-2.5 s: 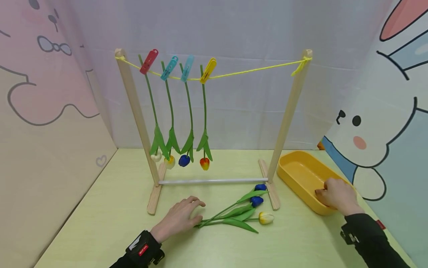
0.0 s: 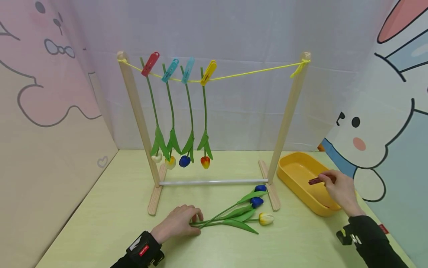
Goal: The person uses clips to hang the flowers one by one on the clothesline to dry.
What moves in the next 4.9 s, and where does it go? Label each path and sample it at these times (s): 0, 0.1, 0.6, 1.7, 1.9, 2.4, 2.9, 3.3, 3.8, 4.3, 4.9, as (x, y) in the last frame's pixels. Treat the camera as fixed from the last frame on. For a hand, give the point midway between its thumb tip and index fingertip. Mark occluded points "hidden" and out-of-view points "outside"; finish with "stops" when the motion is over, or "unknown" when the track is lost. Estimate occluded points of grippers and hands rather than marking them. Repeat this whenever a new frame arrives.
blue artificial tulip: (234, 205) (234, 205) (233, 204) (232, 199) (232, 198) (236, 186) (237, 173) (224, 160) (223, 148) (224, 136) (224, 122)
dark purple clothespin: (316, 180) (316, 180) (314, 179) (304, 177) (303, 177) (303, 176) (302, 174) (299, 169) (289, 161) (279, 148) (260, 111)
left hand: (200, 228) (200, 228) (198, 227) (199, 214) (203, 206) (221, 190) (223, 165) (219, 152) (228, 138) (227, 123) (228, 104)
right hand: (320, 176) (321, 176) (319, 175) (309, 173) (307, 172) (308, 172) (308, 169) (304, 164) (294, 156) (284, 142) (263, 106)

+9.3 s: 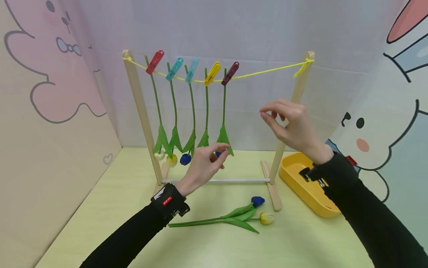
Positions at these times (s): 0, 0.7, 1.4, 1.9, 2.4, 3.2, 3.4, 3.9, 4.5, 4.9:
red clothespin: hidden hidden hidden hidden hidden (318, 199) (318, 195) (315, 184) (307, 184) (298, 187)
left hand: (229, 152) (215, 213) (209, 221) (209, 222) (209, 222) (208, 223) (208, 223) (208, 223) (206, 225) (204, 224)
right hand: (262, 114) (299, 182) (306, 188) (324, 193) (322, 205) (319, 200) (318, 197) (311, 183) (304, 178) (295, 180)

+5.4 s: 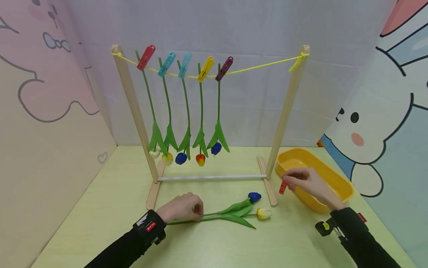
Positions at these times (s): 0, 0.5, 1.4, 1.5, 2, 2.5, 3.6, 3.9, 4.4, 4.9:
blue artificial tulip: (217, 213) (216, 205) (223, 180) (224, 176) (230, 162) (230, 140) (241, 113) (241, 111) (241, 113) hidden
red clothespin: (284, 185) (284, 177) (284, 170) (285, 169) (287, 163) (289, 148) (268, 81) (257, 64) (253, 57) hidden
left hand: (201, 218) (201, 205) (217, 177) (218, 174) (225, 162) (227, 136) (242, 101) stops
right hand: (283, 178) (284, 170) (288, 165) (289, 164) (292, 160) (295, 148) (273, 76) (261, 58) (254, 48) unknown

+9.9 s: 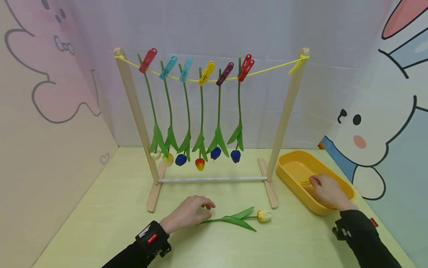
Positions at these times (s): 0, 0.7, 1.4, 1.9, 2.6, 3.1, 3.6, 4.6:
pale yellow artificial tulip: (220, 220) (220, 220) (219, 217) (222, 195) (225, 159) (233, 166) (251, 158) (236, 134)
yellow clothespin: (307, 182) (304, 173) (297, 175) (299, 170) (305, 164) (306, 165) (317, 161) (316, 162)
left hand: (212, 212) (204, 222) (197, 220) (198, 196) (194, 175) (205, 176) (221, 166) (203, 146)
right hand: (309, 181) (310, 172) (304, 173) (304, 169) (310, 166) (313, 165) (323, 162) (323, 163)

